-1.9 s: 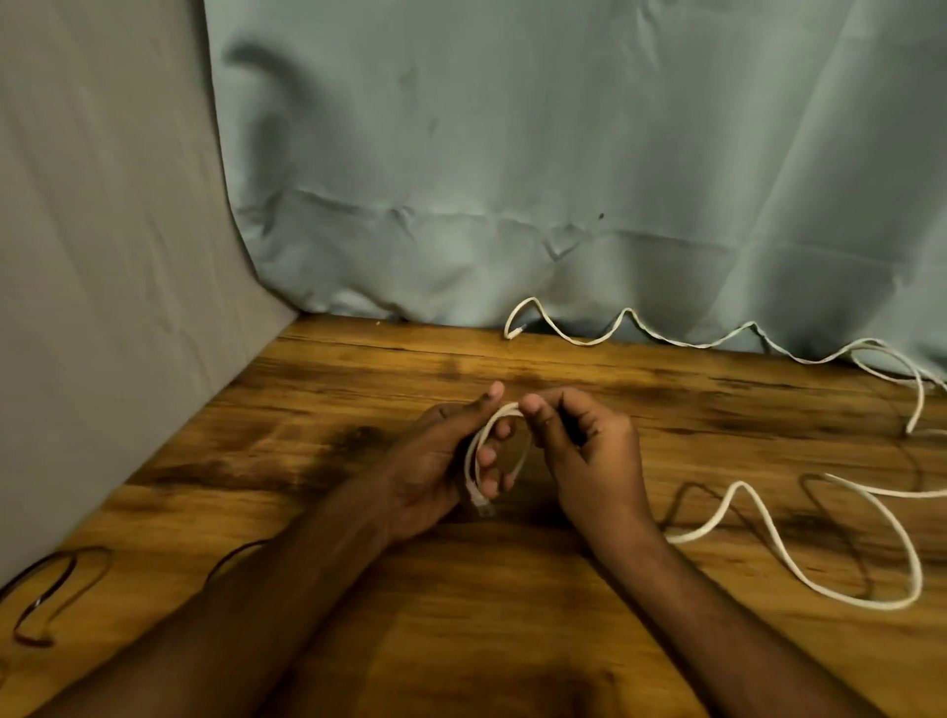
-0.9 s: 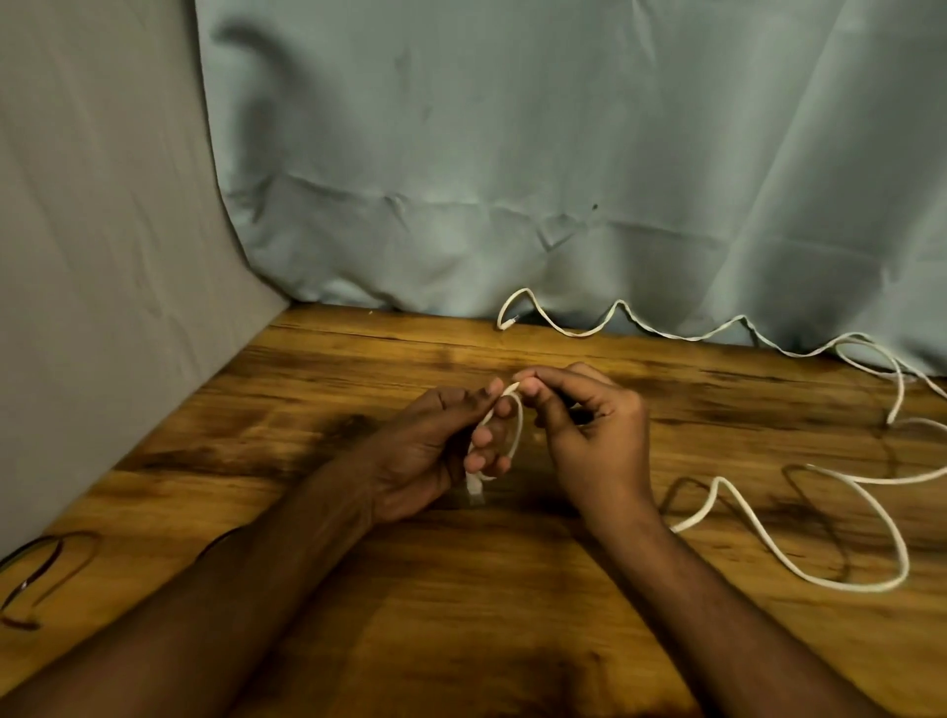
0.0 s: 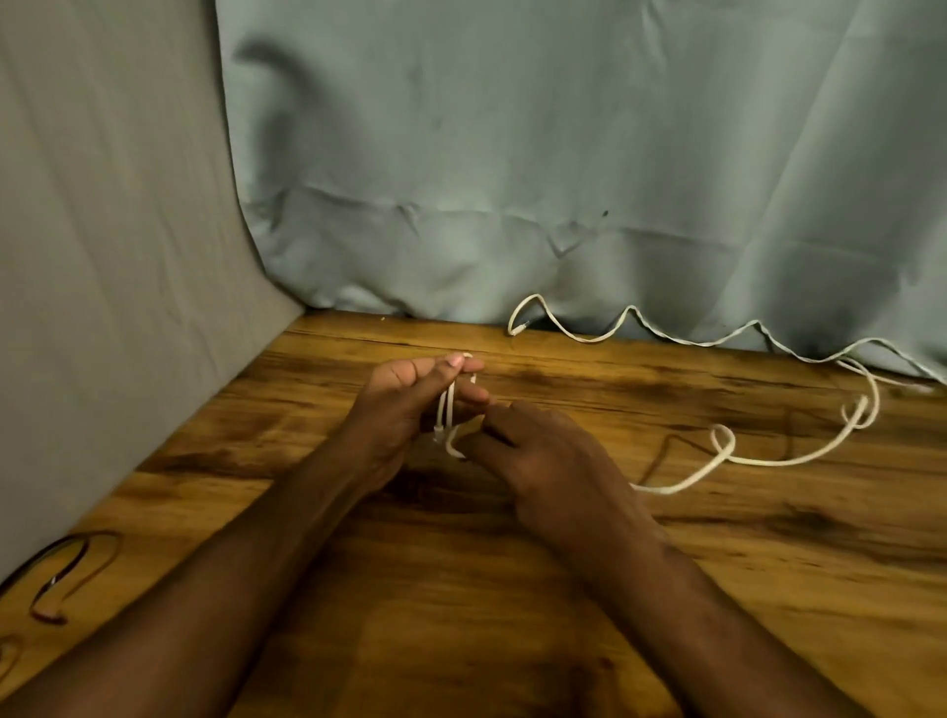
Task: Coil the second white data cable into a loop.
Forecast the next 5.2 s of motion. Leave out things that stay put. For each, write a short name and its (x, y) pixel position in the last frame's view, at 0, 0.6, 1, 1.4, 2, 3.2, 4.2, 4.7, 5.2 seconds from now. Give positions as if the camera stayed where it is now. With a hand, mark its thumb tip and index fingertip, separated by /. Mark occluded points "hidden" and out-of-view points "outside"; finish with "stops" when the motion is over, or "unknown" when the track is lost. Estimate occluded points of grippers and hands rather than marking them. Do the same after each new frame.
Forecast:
white data cable: (450, 412) (486, 432) (504, 424) (516, 431) (491, 419) (494, 433) (426, 392) (463, 431) (500, 453)
left hand: (462, 358)/(483, 377) (511, 406)/(522, 435) (508, 408)/(517, 444) (520, 409)/(527, 453) (507, 396)/(504, 432) (505, 395)/(540, 405) (423, 326)/(459, 332) (484, 387)/(512, 403) (516, 416)/(555, 446)
right hand: (490, 459)/(451, 437) (518, 412)/(514, 404) (523, 437)/(506, 411) (522, 439)/(500, 426) (505, 448)/(505, 376) (484, 480)/(506, 376) (553, 452)/(502, 408) (510, 440)/(495, 416) (536, 414)/(532, 397)

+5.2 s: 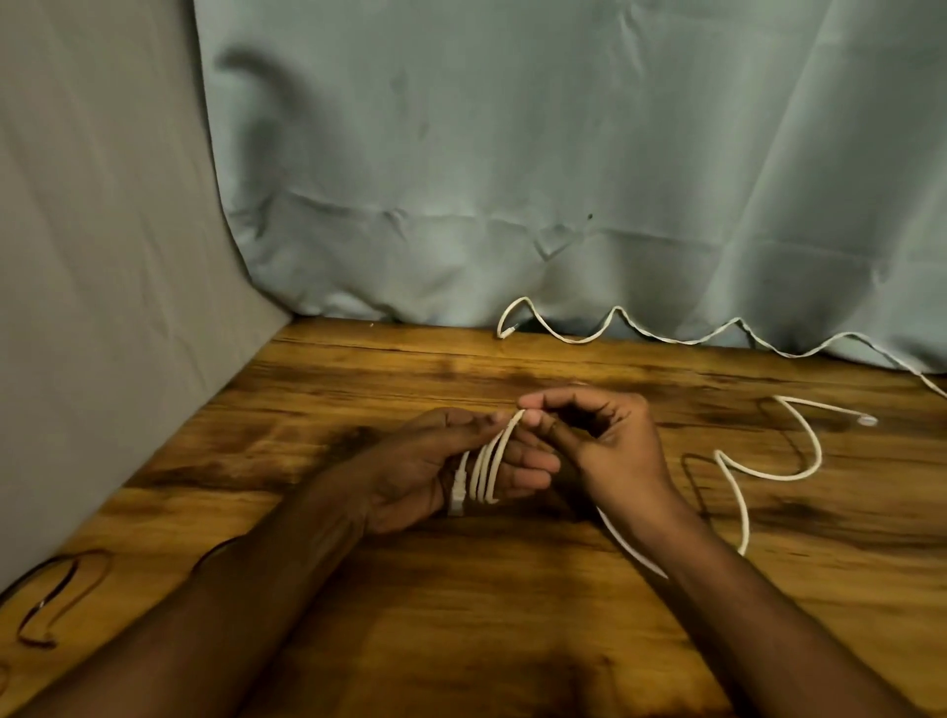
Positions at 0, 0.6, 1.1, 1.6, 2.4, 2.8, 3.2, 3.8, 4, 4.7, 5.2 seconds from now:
white data cable: (493, 456) (537, 419) (509, 403) (416, 370) (475, 430) (519, 459) (508, 433) (500, 433) (490, 422) (436, 397) (412, 379)
left hand: (508, 419)/(547, 448) (503, 392)/(504, 426) (476, 370)/(474, 404) (368, 332)/(380, 358) (486, 386)/(505, 439) (500, 387)/(504, 439) (490, 373)/(488, 429) (489, 391)/(485, 422) (476, 372)/(456, 418) (410, 348)/(396, 383) (378, 338)/(390, 374)
right hand: (527, 416)/(523, 400) (535, 382)/(501, 391) (510, 407)/(495, 393) (496, 473)/(456, 426) (500, 416)/(504, 393) (514, 403)/(505, 411) (513, 399)/(496, 394) (497, 415)/(488, 399) (491, 421)/(472, 401) (492, 437)/(467, 409) (504, 447)/(470, 428)

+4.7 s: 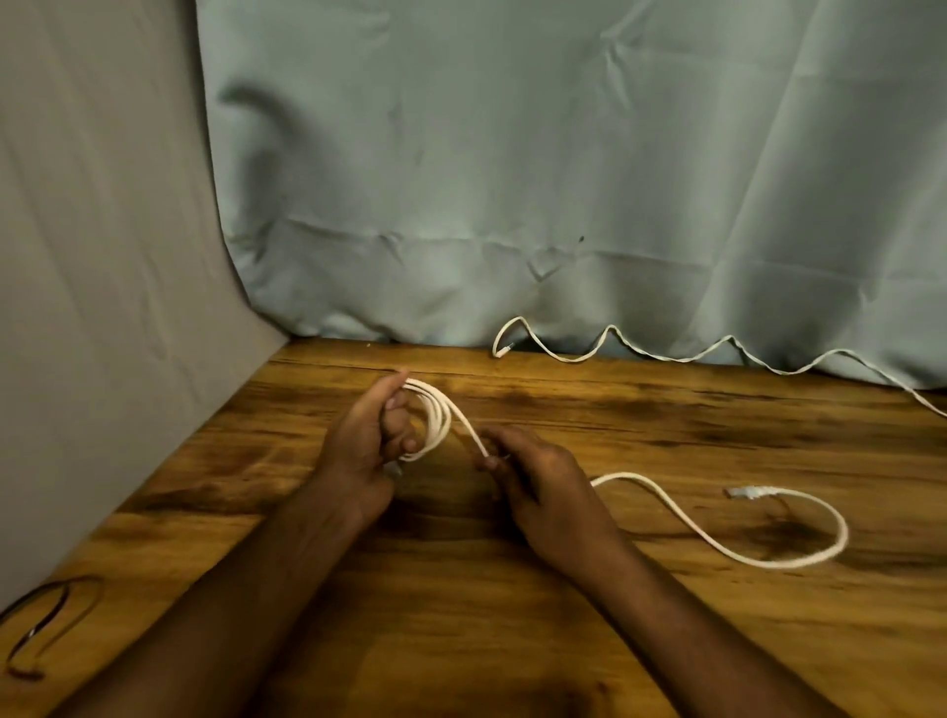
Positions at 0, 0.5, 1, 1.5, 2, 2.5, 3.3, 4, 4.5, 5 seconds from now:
white data cable: (432, 417) (408, 401) (484, 477) (497, 518) (506, 494) (424, 419) (352, 393) (464, 433) (477, 477) (500, 477)
left hand: (406, 369)/(392, 405) (374, 359)/(386, 396) (490, 415)/(496, 466) (511, 422)/(496, 482) (499, 415)/(506, 452) (407, 372)/(392, 399) (322, 349)/(324, 374) (454, 395)/(460, 439) (487, 412)/(486, 460) (508, 417)/(493, 466)
right hand: (487, 458)/(463, 430) (500, 467)/(466, 448) (493, 451)/(485, 441) (499, 457)/(479, 458) (507, 434)/(496, 422) (541, 430)/(527, 429) (541, 434)/(519, 405) (472, 488)/(428, 471) (493, 433)/(477, 415) (511, 424)/(507, 413)

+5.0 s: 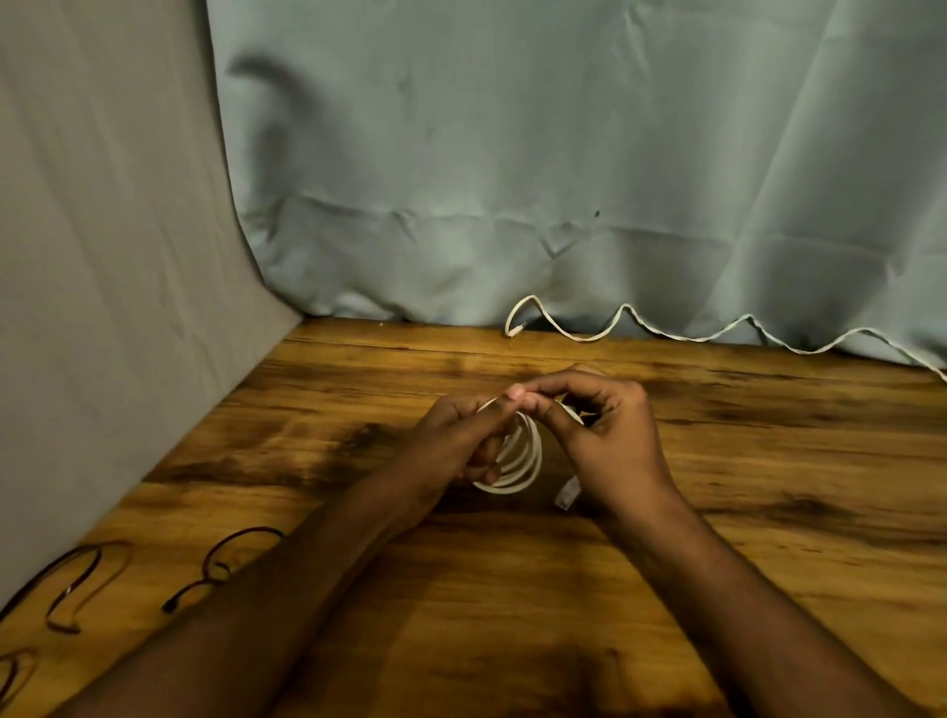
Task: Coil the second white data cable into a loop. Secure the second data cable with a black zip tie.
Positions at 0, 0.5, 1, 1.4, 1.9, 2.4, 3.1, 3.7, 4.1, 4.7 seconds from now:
white data cable: (513, 452) (495, 433) (493, 423) (496, 419) (507, 414) (477, 404) (446, 391) (435, 419) (426, 428) (433, 416)
black zip tie: (225, 542) (225, 542) (225, 542) (225, 542) (225, 542) (225, 542) (225, 542) (225, 542) (225, 542) (362, 443)
left hand: (522, 392)/(508, 440) (484, 367)/(471, 413) (470, 356)/(469, 406) (469, 354)/(480, 412) (475, 351)/(498, 378) (441, 358)/(449, 383) (415, 347)/(423, 386) (401, 378)/(395, 380) (289, 516)/(267, 508) (359, 446)/(369, 449)
right hand: (525, 399)/(521, 388) (521, 409)/(519, 411) (502, 416)/(472, 425) (499, 416)/(483, 438) (511, 421)/(501, 419) (485, 381)/(477, 414) (469, 367)/(453, 390) (456, 383)/(444, 416) (443, 390)/(438, 424) (458, 382)/(436, 397)

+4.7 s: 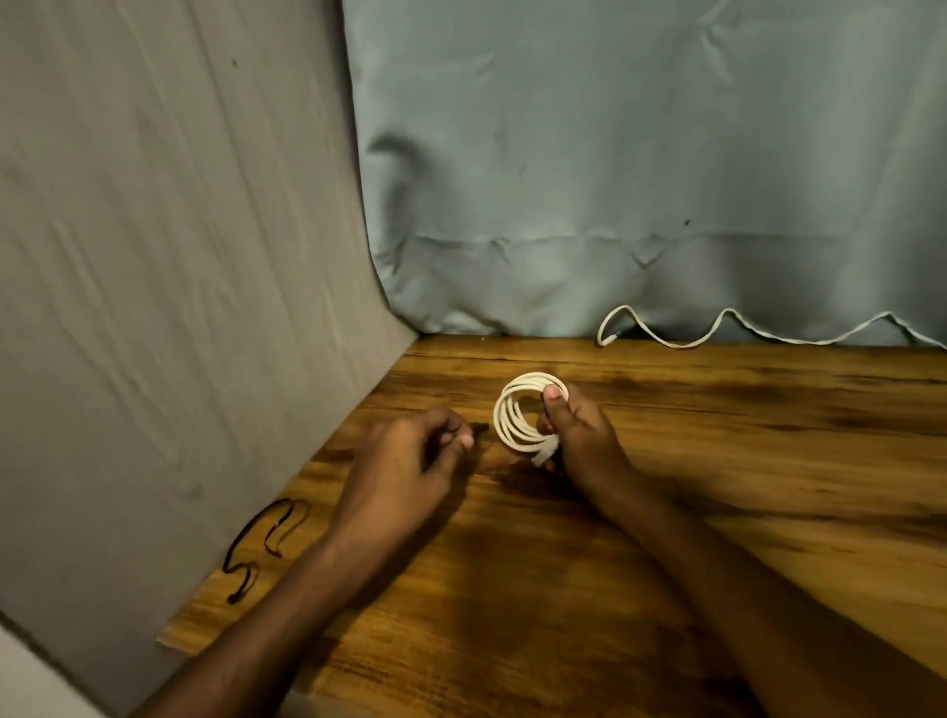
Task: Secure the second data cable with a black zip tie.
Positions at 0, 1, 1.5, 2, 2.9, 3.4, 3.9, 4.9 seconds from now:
white data cable: (527, 415) (517, 396) (512, 397) (524, 395) (540, 409) (537, 422) (538, 434) (558, 456)
black zip tie: (468, 432) (526, 385) (519, 384) (522, 360) (543, 377) (526, 383) (531, 399) (582, 420)
left hand: (466, 434)/(473, 437) (511, 392)/(531, 397) (510, 390)/(524, 399) (520, 392)/(524, 411) (528, 342)/(515, 307) (521, 348)/(502, 317) (539, 359)/(526, 342) (571, 384)/(585, 387)
right hand: (548, 385)/(529, 398) (516, 399)/(504, 400) (506, 400)/(525, 375) (524, 389)/(517, 358) (557, 377)/(538, 366) (540, 386)/(522, 379) (574, 378)/(559, 387) (641, 368)/(643, 360)

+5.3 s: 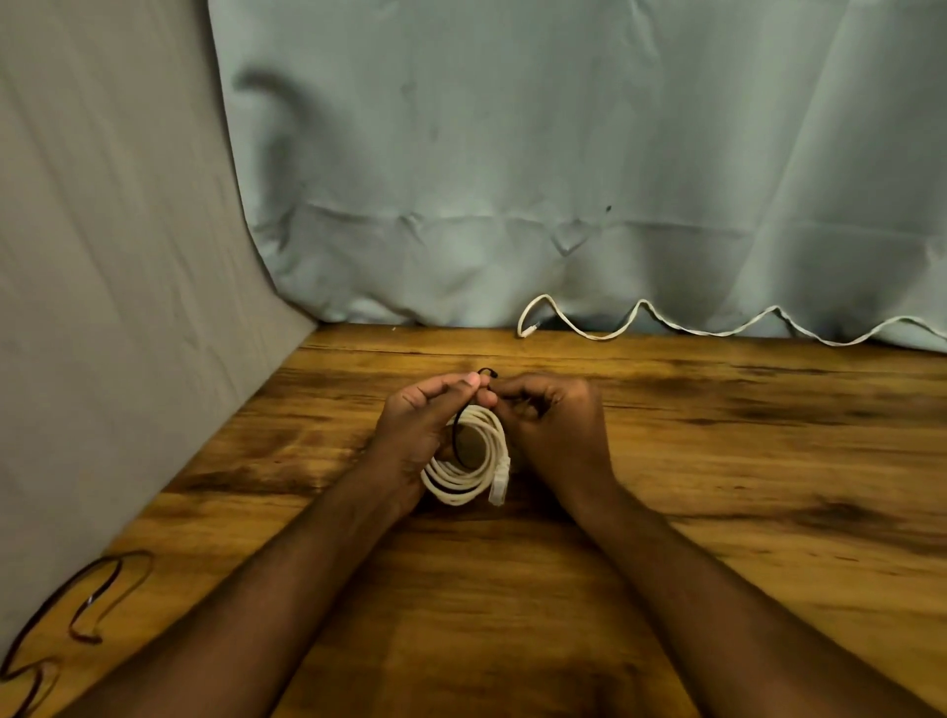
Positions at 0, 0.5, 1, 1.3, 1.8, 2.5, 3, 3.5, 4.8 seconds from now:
white data cable: (468, 459) (468, 458) (470, 462) (471, 469) (473, 470) (476, 476) (480, 480) (479, 475) (483, 451)
black zip tie: (457, 432) (458, 431) (461, 434) (467, 432) (466, 432) (513, 399) (519, 398) (507, 393) (515, 397)
left hand: (478, 382)/(490, 380) (478, 382)/(491, 381) (484, 384)/(497, 387) (488, 391)/(501, 397) (494, 392)/(509, 402) (499, 401)/(509, 410) (504, 409)/(511, 411) (498, 401)/(504, 402) (495, 399)/(491, 368)
right hand: (485, 395)/(488, 385) (492, 393)/(494, 386) (501, 391)/(503, 387) (502, 388)/(506, 381) (513, 383)/(507, 392) (537, 372)/(526, 393) (558, 358)/(544, 379) (513, 373)/(508, 397) (551, 359)/(540, 370)

